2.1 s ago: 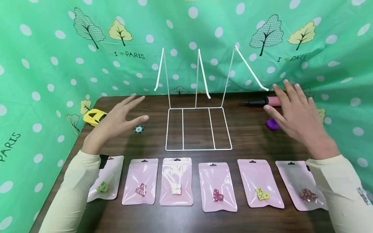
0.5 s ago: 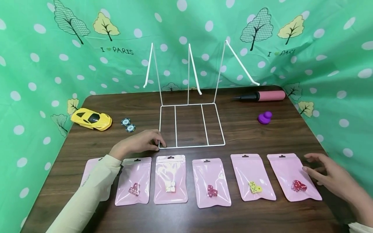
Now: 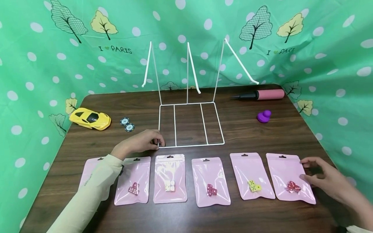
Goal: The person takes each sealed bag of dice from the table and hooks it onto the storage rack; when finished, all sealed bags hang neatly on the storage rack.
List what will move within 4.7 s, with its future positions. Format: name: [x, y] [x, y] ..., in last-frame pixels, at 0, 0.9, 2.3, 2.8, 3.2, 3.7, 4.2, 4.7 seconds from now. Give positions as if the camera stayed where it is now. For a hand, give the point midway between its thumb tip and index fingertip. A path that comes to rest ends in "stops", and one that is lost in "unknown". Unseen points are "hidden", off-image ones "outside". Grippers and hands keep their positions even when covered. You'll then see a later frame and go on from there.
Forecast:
pink bag with red dice: [290, 179] [291, 163] [259, 116] [255, 113] [248, 106] [235, 85] [227, 69] [224, 66]
right hand: [309, 171] [308, 157] [283, 109] [277, 104] [268, 97] [253, 75] [244, 60] [244, 64]

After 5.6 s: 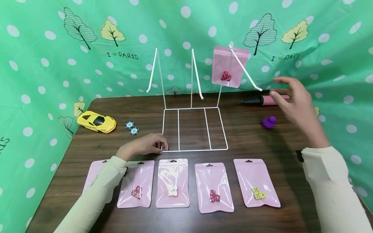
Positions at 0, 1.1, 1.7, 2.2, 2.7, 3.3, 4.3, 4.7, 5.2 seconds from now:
pink bag with yellow dice: [256, 183] [256, 183] [256, 183] [256, 183] [256, 182] [254, 183] [260, 140] [262, 125] [254, 118]
right hand: [279, 86] [301, 164] [283, 174] [276, 176] [274, 178] [270, 177] [286, 139] [289, 121] [279, 113]

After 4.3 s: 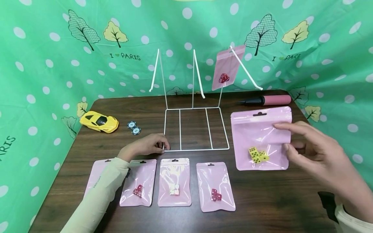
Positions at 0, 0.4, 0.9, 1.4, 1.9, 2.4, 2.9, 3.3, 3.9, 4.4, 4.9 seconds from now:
pink bag with yellow dice: [261, 139] [263, 124] [255, 117] [244, 101] [237, 85] [230, 76] [230, 71] stops
right hand: [287, 138] [289, 120] [279, 112] [267, 94] [256, 78] [252, 79] [252, 96] [296, 90] [294, 132] [265, 160] [242, 174]

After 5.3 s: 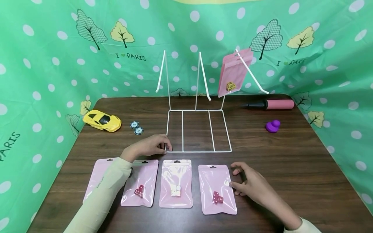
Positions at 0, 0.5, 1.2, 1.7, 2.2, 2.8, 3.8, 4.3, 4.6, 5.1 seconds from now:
pink bag with red dice: [217, 189] [216, 190] [212, 186] [217, 185] [215, 178] [216, 155] [210, 126] [207, 112] [204, 99] [201, 86]
right hand: [236, 177] [233, 177] [229, 180] [230, 177] [229, 173] [238, 156] [231, 120] [227, 105] [223, 93] [219, 79]

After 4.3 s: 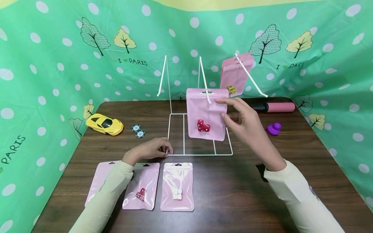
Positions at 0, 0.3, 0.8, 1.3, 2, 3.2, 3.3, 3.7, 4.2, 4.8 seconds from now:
pink bag with red dice: [207, 115] [204, 102] [201, 89] [203, 86] stops
left hand: [175, 155] [175, 156] [175, 156] [175, 156] [171, 160] [117, 170] [114, 172] [109, 176] [109, 180] [110, 183]
right hand: [226, 108] [223, 96] [219, 83] [222, 87] [261, 98] [239, 148] [239, 150] [238, 153] stops

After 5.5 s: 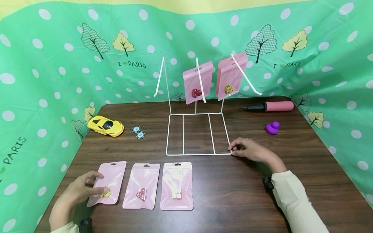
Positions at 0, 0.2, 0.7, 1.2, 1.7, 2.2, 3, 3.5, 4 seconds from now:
pink bag with yellow dice: [108, 183] [108, 183] [107, 182] [110, 179] [123, 161] [151, 153] [156, 122] [162, 108] [165, 88]
left hand: [109, 186] [109, 186] [101, 188] [102, 184] [115, 164] [137, 155] [146, 128] [155, 115] [159, 93]

